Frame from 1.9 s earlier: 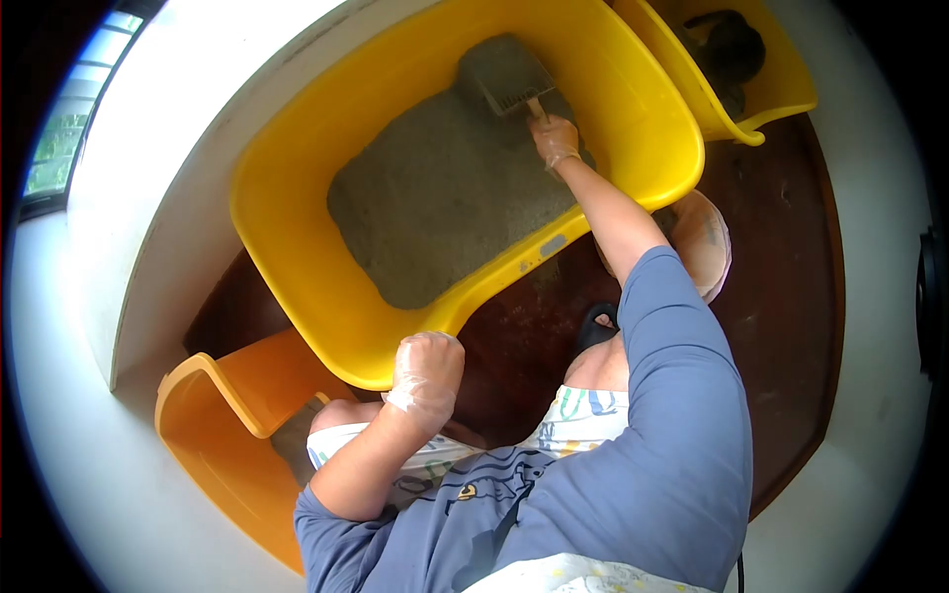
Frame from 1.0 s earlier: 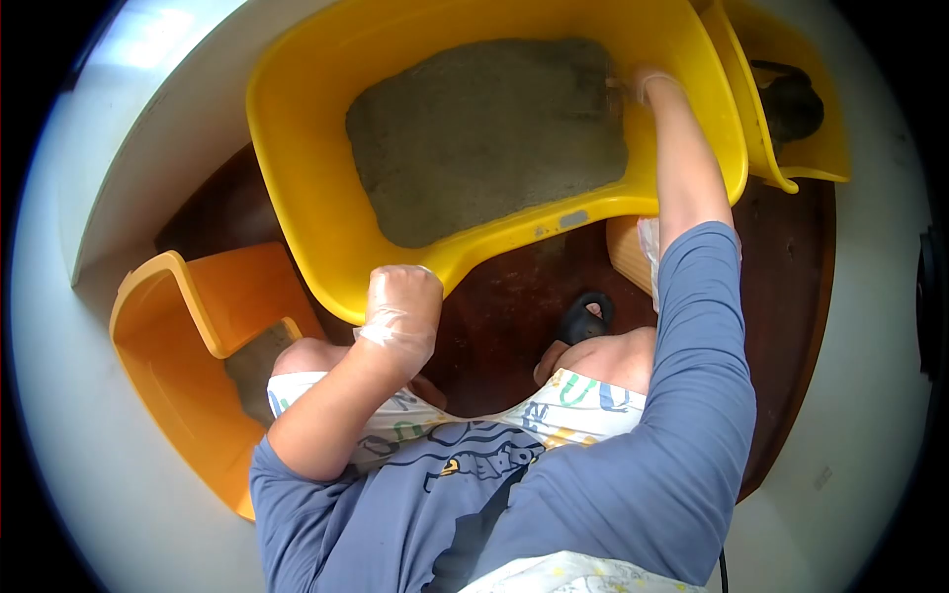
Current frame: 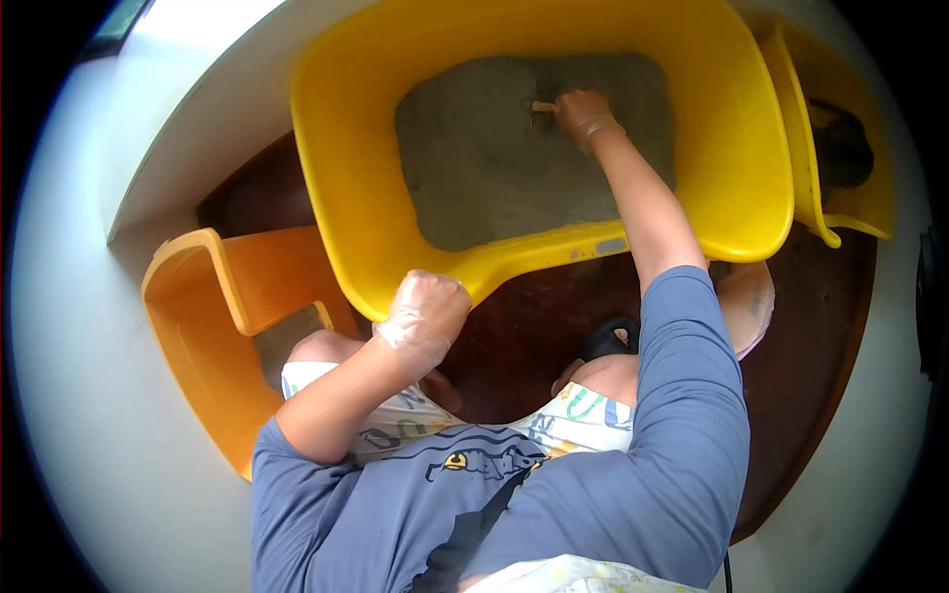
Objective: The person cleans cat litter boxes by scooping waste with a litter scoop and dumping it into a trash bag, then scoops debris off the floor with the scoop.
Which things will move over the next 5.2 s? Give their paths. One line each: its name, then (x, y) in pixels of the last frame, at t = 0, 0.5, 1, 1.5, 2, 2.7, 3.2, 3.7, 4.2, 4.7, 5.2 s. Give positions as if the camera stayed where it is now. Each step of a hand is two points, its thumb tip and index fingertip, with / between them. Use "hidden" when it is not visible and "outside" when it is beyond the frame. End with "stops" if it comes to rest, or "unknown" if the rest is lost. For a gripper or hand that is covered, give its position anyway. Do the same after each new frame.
metal litter scoop with wooden handle: (525, 105) (485, 115) (450, 99) (474, 103) (477, 115) (546, 157) (517, 140) (508, 149) (566, 120) (491, 128) (459, 104)
left hand: (443, 308)/(439, 310) (449, 304)/(445, 304) (447, 293)/(444, 293) (450, 292)/(442, 291) (451, 293)/(445, 294) (451, 297)/(447, 298) (449, 295)/(444, 296) (452, 295)/(447, 297) (457, 302)/(450, 303) (464, 306)/(458, 306) (478, 310)/(454, 299)
right hand: (563, 107)/(567, 110) (519, 130)/(497, 122) (503, 123)/(511, 124) (525, 121)/(535, 118) (528, 132)/(538, 126) (596, 159)/(597, 150) (561, 160)/(570, 149) (558, 157)/(570, 150) (618, 122)/(623, 118) (526, 140)/(530, 141) (506, 135)/(514, 139)

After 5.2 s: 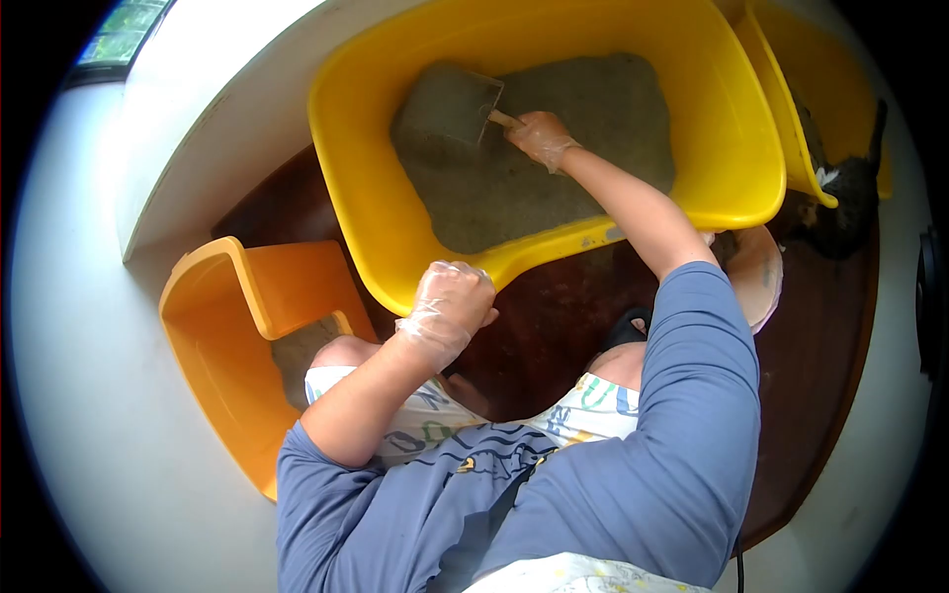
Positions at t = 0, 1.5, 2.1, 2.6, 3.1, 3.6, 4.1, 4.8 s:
metal litter scoop with wooden handle: (461, 107) (466, 149) (732, 172) (774, 301) (772, 290) (775, 279) (904, 403) hidden
left hand: (490, 305)/(466, 295) (503, 302)/(477, 288) (517, 332)/(496, 308) (523, 332)/(498, 308) (521, 329)/(497, 306) (522, 306)/(501, 282) (481, 389)/(457, 376) unknown
right hand: (509, 133)/(517, 137) (516, 159)/(526, 151) (780, 245)/(787, 263) (790, 336)/(798, 341) (790, 323)/(790, 319) (769, 332)/(775, 340) (876, 483)/(863, 491) unknown

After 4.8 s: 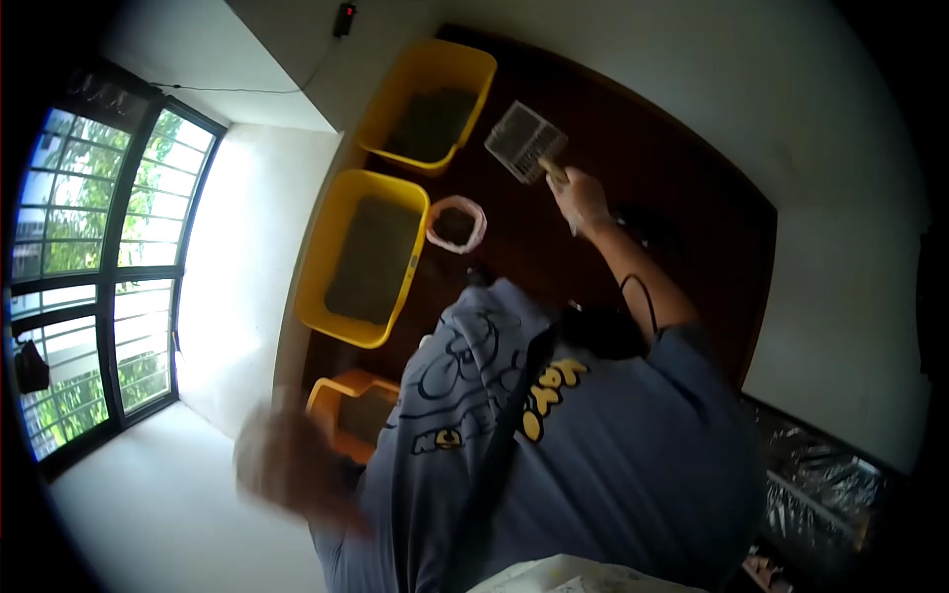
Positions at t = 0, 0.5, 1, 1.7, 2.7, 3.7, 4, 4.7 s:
metal litter scoop with wooden handle: (526, 144) (517, 164) (499, 144) (566, 186) (511, 164) (540, 167) (531, 158) (506, 164)
left hand: (357, 497)/(326, 461) outside outside (374, 489)/(373, 481) (416, 518)/(446, 517) (600, 328)/(619, 322) (597, 236)/(599, 229) (441, 253)/(437, 260)
right hand: (550, 176)/(564, 184) (536, 197)/(549, 206) (513, 174)/(529, 180) (591, 228)/(598, 240) (535, 191)/(547, 197) (567, 194)/(574, 197) (562, 177)/(567, 177) (526, 183)/(527, 190)

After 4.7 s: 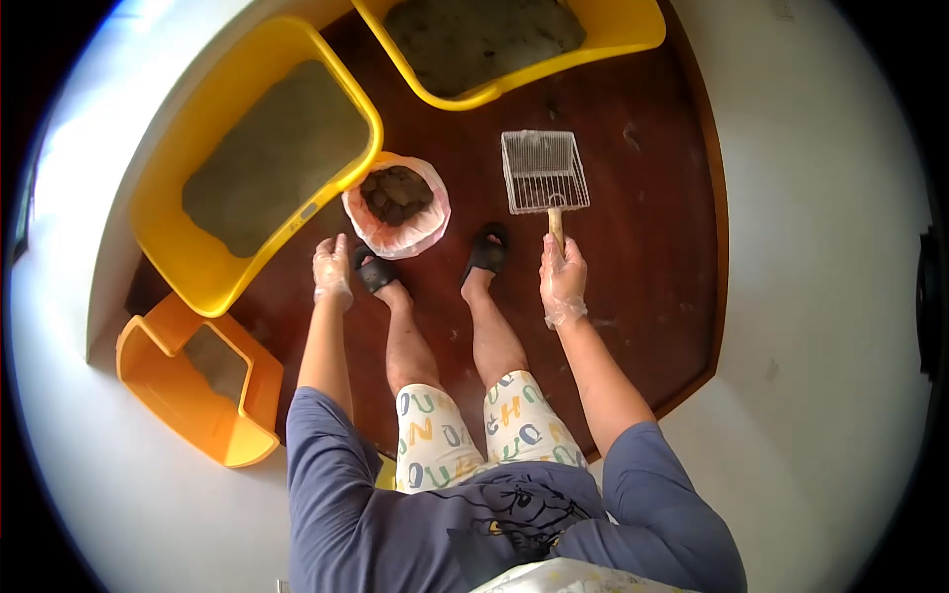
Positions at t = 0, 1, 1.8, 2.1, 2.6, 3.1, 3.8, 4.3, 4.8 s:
metal litter scoop with wooden handle: (544, 173) (549, 191) (478, 156) (480, 151) (541, 152) (575, 172) (565, 187) (597, 124) (602, 110)
small orange trash bin lined with a pink bag: (396, 203) (412, 184) (411, 188) (407, 191) (387, 205) (441, 165) (429, 171) stops
left hand: (341, 236)/(333, 240) (382, 196)/(378, 188) (382, 185)/(382, 185) (379, 186)/(381, 185) (366, 193)/(363, 193) (483, 169)/(476, 158) (616, 223)/(608, 225) (589, 225)/(578, 226) (603, 202)/(589, 203)
right hand: (552, 235)/(542, 243) (554, 221)/(558, 228) (475, 165)/(470, 171) (480, 151)/(463, 161) (532, 156)/(526, 158) (571, 181)/(570, 189) (562, 193)/(560, 204) (590, 129)/(585, 133) (594, 113)/(590, 115)

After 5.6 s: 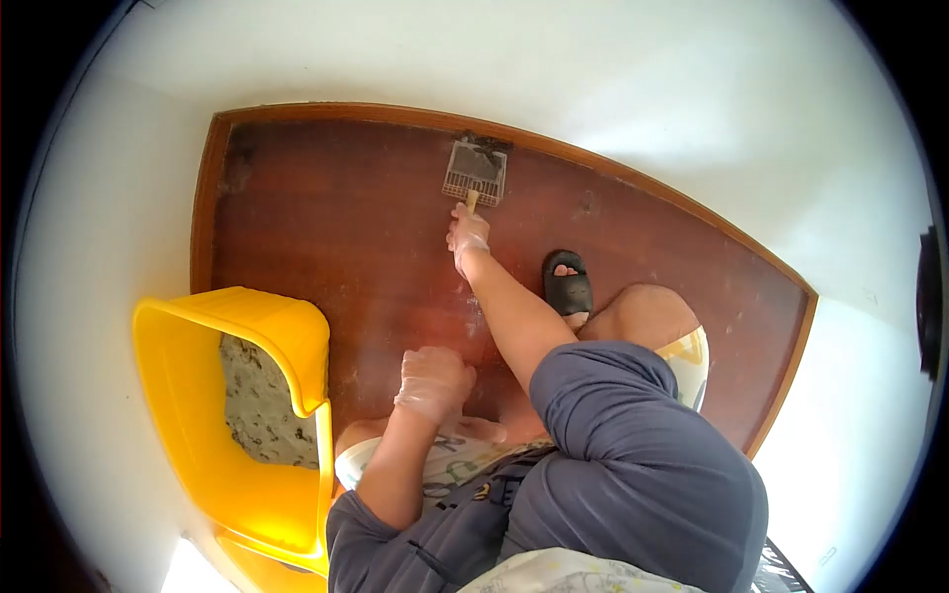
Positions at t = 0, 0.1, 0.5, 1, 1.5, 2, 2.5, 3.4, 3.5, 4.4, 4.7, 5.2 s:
metal litter scoop with wooden handle: (476, 172) (477, 175) (455, 178) (480, 163) (492, 171) (501, 165) (384, 170) (325, 562) (339, 572) (360, 567) (329, 590) (203, 406)
left hand: (470, 371)/(448, 375) (471, 372)/(450, 375) (464, 378)/(446, 381) (467, 380)/(449, 385) (468, 374)/(449, 379) (468, 377)/(450, 382) (462, 389)/(445, 389) (569, 558)/(569, 548) (559, 570)/(562, 559) outside outside/(474, 581) (352, 579)/(366, 570)
right hand: (459, 204)/(454, 214) (458, 207)/(452, 216) (442, 196)/(439, 211) (463, 170)/(457, 175) (481, 196)/(479, 211) (484, 198)/(482, 217) (396, 214)/(408, 229) (371, 579)/(381, 565) (379, 584)/(388, 571) (375, 574)/(377, 561) outside/(342, 580) (216, 417)/(221, 396)

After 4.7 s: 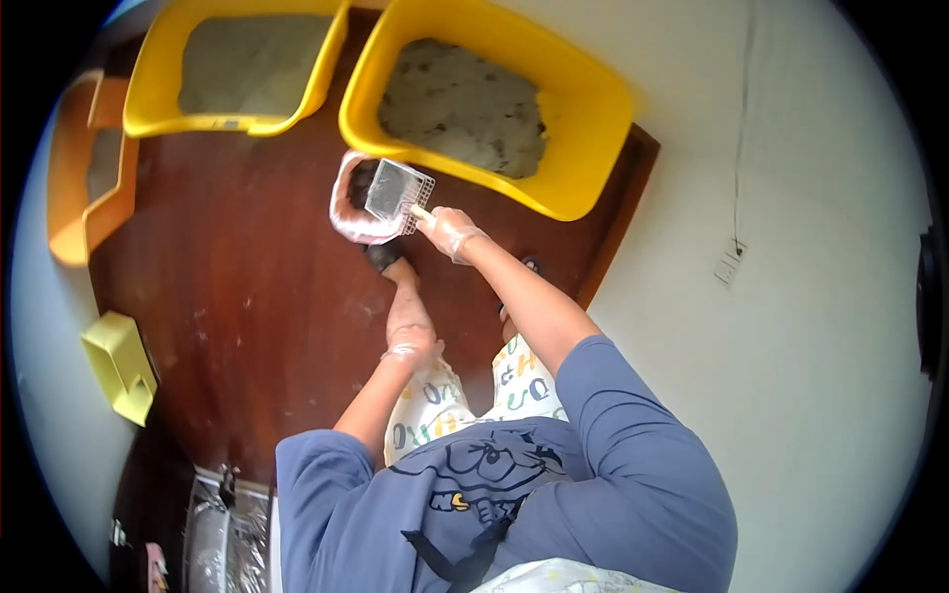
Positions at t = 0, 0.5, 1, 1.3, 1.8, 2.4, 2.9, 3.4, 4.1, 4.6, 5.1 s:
metal litter scoop with wooden handle: (399, 196) (575, 167) (538, 164) (530, 162) (491, 149) (460, 122) (460, 107) (450, 117) (418, 156) (377, 207) (378, 207)
left hand: (441, 341)/(428, 329) (539, 284)/(524, 284) (556, 233)/(560, 208) (539, 227)/(548, 211) (529, 232)/(541, 212) (513, 251)/(508, 250) (499, 262)/(494, 256) (496, 263)/(491, 259) (503, 267)/(499, 258) stops
right hand: (423, 224)/(432, 223) (580, 191)/(574, 183) (550, 179)/(544, 174) (540, 172)/(545, 169) (503, 160)/(511, 158) (480, 143)/(485, 146) (478, 135)/(484, 137) (472, 138)/(478, 139) (455, 155)/(476, 153) (415, 204)/(404, 198) (431, 188)/(406, 193)

